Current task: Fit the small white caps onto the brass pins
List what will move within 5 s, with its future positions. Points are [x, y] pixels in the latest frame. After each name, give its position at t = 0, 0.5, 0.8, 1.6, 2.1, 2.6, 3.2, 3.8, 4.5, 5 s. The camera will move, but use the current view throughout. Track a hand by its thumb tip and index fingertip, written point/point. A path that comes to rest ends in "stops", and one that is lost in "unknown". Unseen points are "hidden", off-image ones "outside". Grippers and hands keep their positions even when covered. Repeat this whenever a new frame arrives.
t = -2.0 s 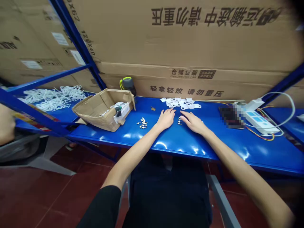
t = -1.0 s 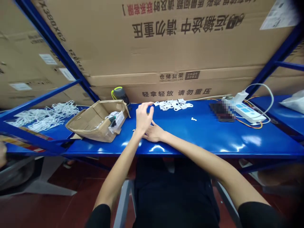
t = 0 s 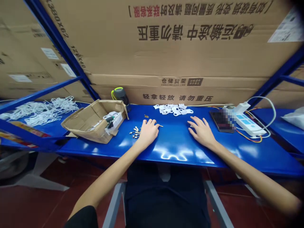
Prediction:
brass pin: [161, 126] [172, 129] [171, 129] [171, 127] [172, 127] [174, 127] stops
small white cap: hidden [190, 127] [186, 128] [176, 128] stops
left hand: [157, 127]/[160, 127] [170, 127]/[170, 128] [170, 127]/[169, 129] [168, 126]/[168, 128] [170, 126]/[170, 128] [173, 126]/[172, 127] stops
right hand: [190, 128]/[187, 122] [192, 127]/[190, 126] [187, 125]/[186, 126] [176, 128]/[176, 127] [176, 130]/[174, 129] [176, 128]/[176, 127] [176, 129]/[174, 127] [176, 128]/[175, 126] stops

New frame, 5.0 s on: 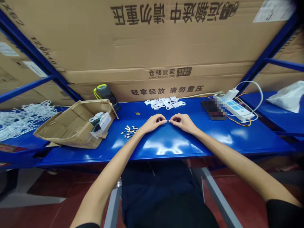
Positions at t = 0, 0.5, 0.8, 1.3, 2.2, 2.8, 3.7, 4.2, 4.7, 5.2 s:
left hand: [167, 121]/[166, 121] [166, 120]/[167, 121] [166, 121]/[167, 122] [165, 121]/[167, 123] [165, 124]/[166, 124] [164, 123]/[165, 124] [159, 119]/[163, 115] [159, 119]/[163, 116] [157, 118]/[159, 115] [158, 118]/[158, 115]
right hand: [171, 121]/[170, 122] [171, 121]/[170, 122] [170, 122]/[170, 123] [170, 122]/[170, 124] [168, 124]/[168, 125] [167, 123]/[167, 125] [171, 120]/[167, 114] stops

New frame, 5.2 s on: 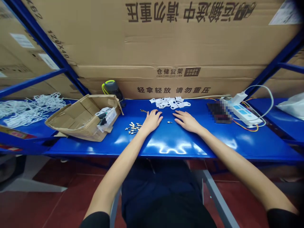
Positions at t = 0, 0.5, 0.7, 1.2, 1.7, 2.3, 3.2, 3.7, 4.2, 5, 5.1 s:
brass pin: hidden [160, 114] [160, 114] [160, 116] [164, 117] [167, 116] [172, 119] [172, 118] stops
small white cap: hidden hidden hidden hidden [186, 119] [181, 119] [174, 121] [173, 119] stops
left hand: [162, 117]/[163, 113] [158, 114]/[162, 112] [157, 115]/[161, 112] [160, 115]/[160, 115] [163, 116]/[163, 115] [165, 116]/[166, 116] [169, 120]/[171, 119] [171, 120]/[171, 117] [172, 121]/[172, 118] [171, 118]/[172, 118] [171, 118]/[172, 118]
right hand: [175, 120]/[172, 114] [175, 120]/[172, 114] [175, 120]/[172, 114] [185, 114]/[180, 112] [187, 120]/[186, 119] [182, 119]/[180, 120] [175, 121]/[174, 121] [175, 121]/[173, 121] stops

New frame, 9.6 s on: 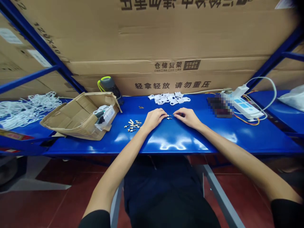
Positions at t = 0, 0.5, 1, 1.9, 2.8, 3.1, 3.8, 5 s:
left hand: [167, 115]/[168, 116] [167, 116]/[168, 116] [168, 116]/[169, 117] [167, 114]/[169, 114] [170, 120]/[170, 120] [169, 119]/[170, 119] [164, 114]/[165, 110] [158, 111]/[154, 108]
right hand: [175, 115]/[173, 116] [176, 115]/[173, 115] [175, 116]/[172, 117] [172, 120]/[171, 121] [173, 119]/[172, 120] [173, 119]/[172, 119] [176, 115]/[172, 110] [175, 116]/[172, 110]

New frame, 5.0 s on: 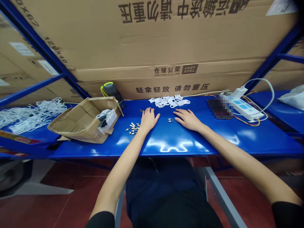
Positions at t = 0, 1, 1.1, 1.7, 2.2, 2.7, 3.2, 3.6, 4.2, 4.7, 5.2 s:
brass pin: hidden hidden hidden hidden [160, 114] [166, 115] [171, 117] stops
small white cap: hidden hidden hidden hidden [191, 117] [179, 117] [174, 118] stops
left hand: [159, 114]/[155, 110] [161, 115]/[161, 112] [162, 116]/[163, 112] [157, 114]/[159, 112] [158, 114]/[159, 114] [164, 115]/[164, 116] [169, 117]/[170, 118] stops
right hand: [175, 118]/[172, 113] [175, 118]/[172, 113] [175, 118]/[172, 113] [188, 111]/[183, 109] [192, 119]/[190, 116] [181, 117]/[180, 117] [175, 118]/[173, 118] stops

